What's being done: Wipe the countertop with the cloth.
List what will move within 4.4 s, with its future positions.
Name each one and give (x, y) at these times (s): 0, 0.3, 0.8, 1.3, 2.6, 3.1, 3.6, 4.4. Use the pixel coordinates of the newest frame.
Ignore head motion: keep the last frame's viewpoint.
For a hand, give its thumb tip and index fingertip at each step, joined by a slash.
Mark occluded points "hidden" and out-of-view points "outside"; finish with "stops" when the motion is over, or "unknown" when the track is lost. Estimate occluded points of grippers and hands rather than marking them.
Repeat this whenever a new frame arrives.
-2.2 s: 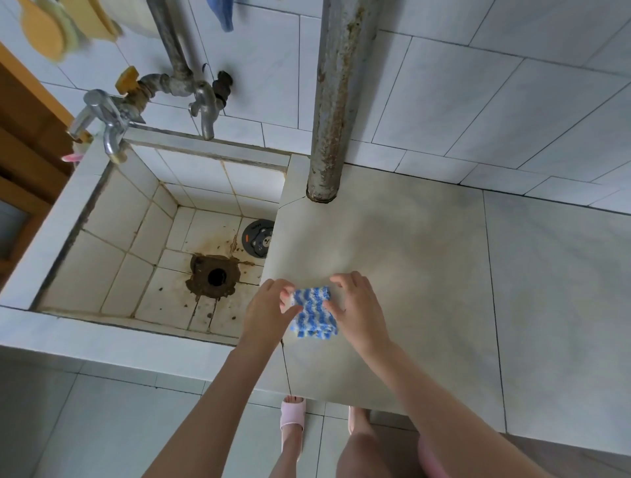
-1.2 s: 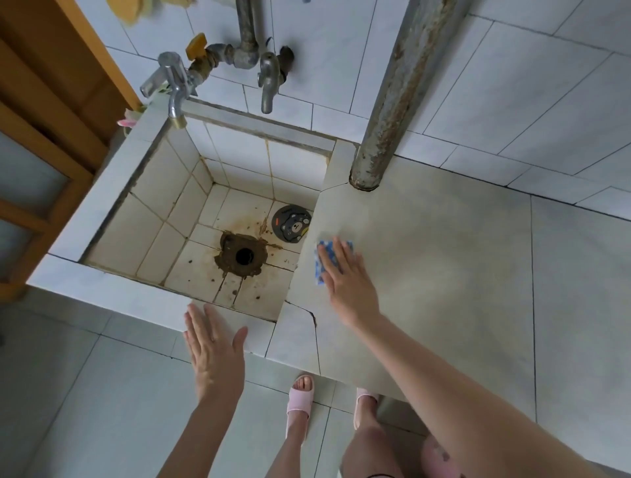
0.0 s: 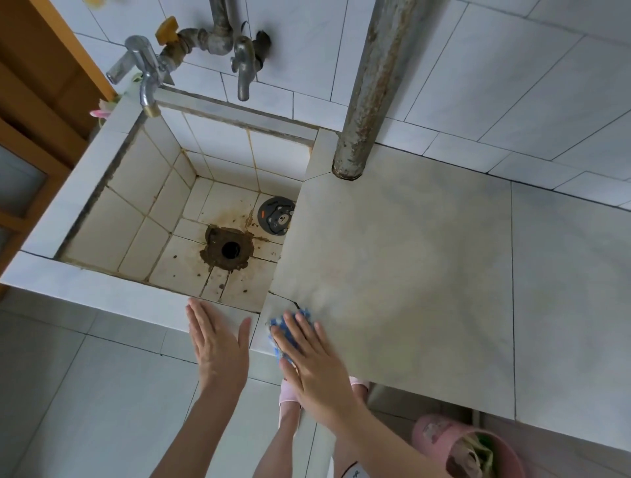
blue and white striped cloth: (290, 333) (362, 283) (294, 289) (356, 216) (310, 221) (324, 327) (343, 317) (372, 351)
left hand: (249, 316)/(200, 298) (265, 323)/(203, 305) (265, 321)/(205, 307) (265, 323)/(206, 305) (253, 315)/(209, 297) (265, 309)/(286, 274) (261, 306)/(285, 275) (268, 310)/(285, 282)
right hand: (286, 353)/(276, 324) (356, 291)/(353, 273) (286, 302)/(280, 276) (346, 223)/(347, 203) (308, 234)/(299, 212) (318, 344)/(316, 312) (330, 326)/(335, 301) (358, 364)/(368, 330)

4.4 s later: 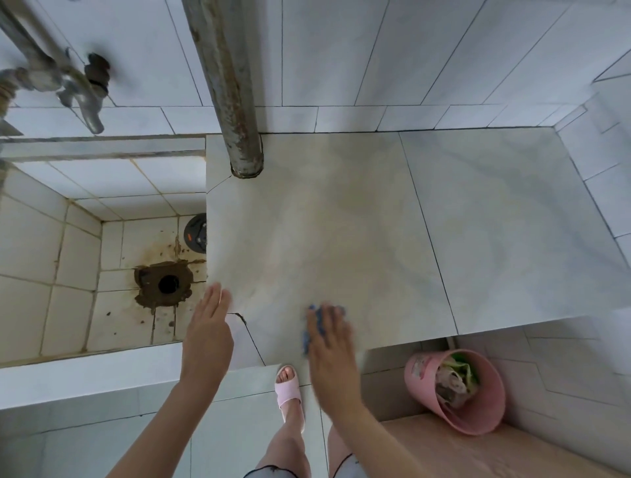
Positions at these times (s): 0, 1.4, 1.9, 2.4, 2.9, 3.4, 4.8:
blue and white striped cloth: (323, 328) (379, 253) (303, 251) (261, 273) (304, 208) (260, 229) (235, 203)
left hand: (212, 331)/(221, 297) (231, 286)/(238, 260) (229, 272)/(236, 248) (217, 271)/(232, 245) (256, 279)/(236, 244) (272, 287)/(235, 245) (273, 279)/(236, 233)
right hand: (315, 345)/(315, 310) (369, 260)/(376, 236) (296, 262)/(291, 243) (260, 288)/(246, 270) (298, 212)/(294, 203) (260, 241)/(247, 227) (230, 215)/(219, 206)

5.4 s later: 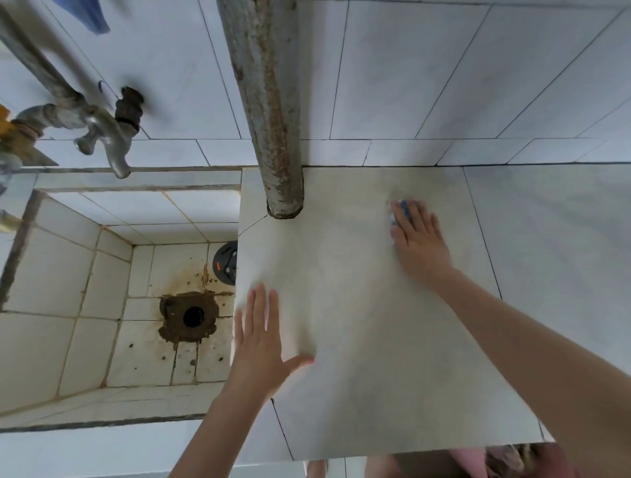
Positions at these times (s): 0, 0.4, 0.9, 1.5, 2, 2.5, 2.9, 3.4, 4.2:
blue and white striped cloth: (407, 218) (331, 245) (426, 197) (414, 180) (330, 192) (481, 212) (364, 289) (421, 276) (379, 332)
left hand: (319, 353)/(265, 286) (331, 315)/(297, 254) (334, 313)/(297, 250) (341, 300)/(299, 247) (347, 294)/(304, 247) (354, 290)/(324, 249) (346, 290)/(323, 255) (333, 297)/(325, 265) (322, 312)/(327, 282)
right hand: (398, 226)/(396, 201) (328, 263)/(319, 247) (414, 200)/(420, 180) (403, 184)/(405, 170) (317, 202)/(310, 180) (471, 220)/(474, 197) (359, 308)/(349, 281) (413, 292)/(409, 267) (368, 352)/(364, 318)

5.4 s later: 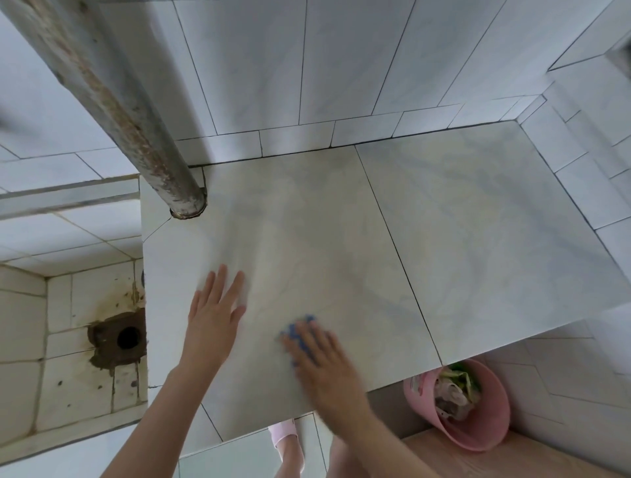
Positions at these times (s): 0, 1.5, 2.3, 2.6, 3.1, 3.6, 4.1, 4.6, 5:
blue and white striped cloth: (302, 339) (259, 263) (284, 177) (354, 155) (359, 193) (476, 197) (471, 230) (410, 275) (518, 271)
left hand: (241, 300)/(237, 269) (226, 294)/(220, 262) (282, 239)/(270, 216) (293, 236)/(279, 216) (331, 238)/(319, 223) (364, 235)/(352, 211) (361, 236)/(355, 211) (370, 246)/(364, 220) (383, 264)/(376, 236)
right hand: (299, 360)/(288, 333) (258, 280)/(246, 265) (284, 186)/(272, 169) (347, 163)/(343, 144) (357, 205)/(349, 191) (465, 201)/(466, 189) (463, 235)/(456, 224) (409, 291)/(401, 266) (513, 279)/(508, 260)

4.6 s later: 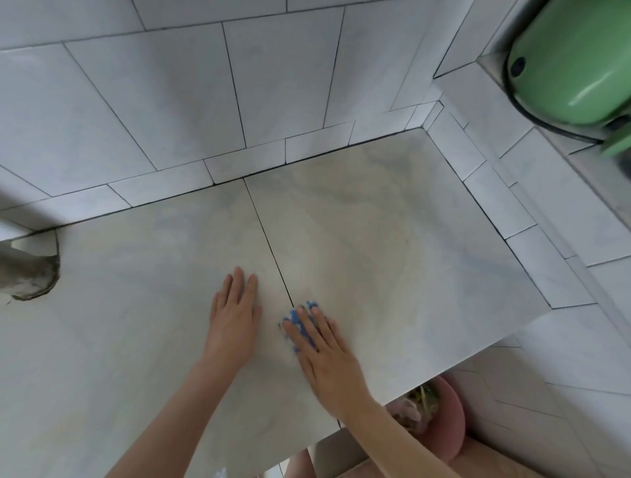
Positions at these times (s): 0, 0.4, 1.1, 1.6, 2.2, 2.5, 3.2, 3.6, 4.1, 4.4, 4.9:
blue and white striped cloth: (302, 326) (422, 302) (442, 354) (329, 310) (324, 266) (380, 229) (308, 184) (326, 174) (335, 160) (405, 145) (387, 179)
left hand: (256, 299)/(249, 268) (271, 318)/(263, 285) (279, 326)/(268, 291) (281, 316)/(268, 279) (271, 283)/(260, 251) (270, 261)/(254, 232) (267, 240)/(256, 214) (263, 240)/(257, 214) (277, 235)/(258, 211) (300, 228)/(279, 202) (302, 231)/(284, 205)
right hand: (301, 346)/(292, 317) (415, 314)/(414, 288) (440, 373)/(432, 342) (330, 329)/(318, 307) (320, 279)/(313, 260) (372, 235)/(370, 228) (306, 198)/(297, 182) (319, 186)/(316, 174) (330, 174)/(324, 154) (399, 152)/(399, 133) (378, 186)/(374, 170)

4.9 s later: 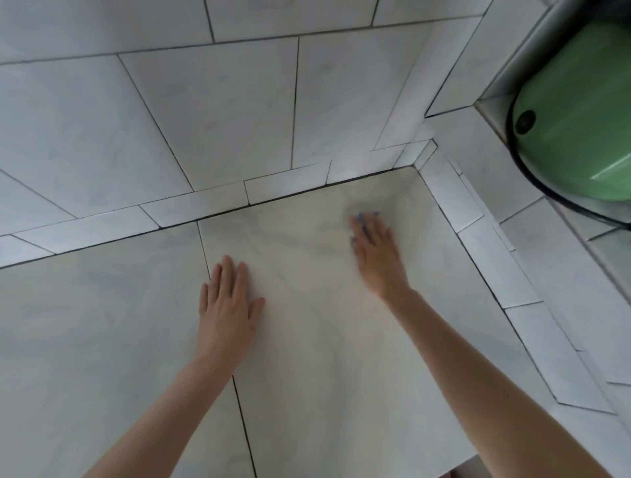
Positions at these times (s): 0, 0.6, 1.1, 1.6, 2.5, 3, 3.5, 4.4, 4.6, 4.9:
blue and white striped cloth: (367, 229) (422, 263) (449, 292) (373, 362) (413, 413) (539, 398) (412, 458) (355, 341) (273, 389) (322, 331)
left hand: (258, 292)/(239, 258) (268, 327)/(255, 291) (269, 346)/(257, 307) (281, 365)/(268, 324) (289, 393)/(277, 347) (286, 405)/(277, 357) (282, 407)/(276, 359) (248, 401)/(243, 356) (228, 406)/(232, 369) (180, 411)/(184, 370)
right hand: (355, 238)/(354, 216) (410, 267)/(411, 251) (440, 306)/(442, 275) (369, 379)/(360, 345) (407, 436)/(402, 394) (531, 416)/(530, 379) outside/(397, 435) (343, 356)/(343, 325) (262, 415)/(255, 376) (312, 349)/(315, 312)

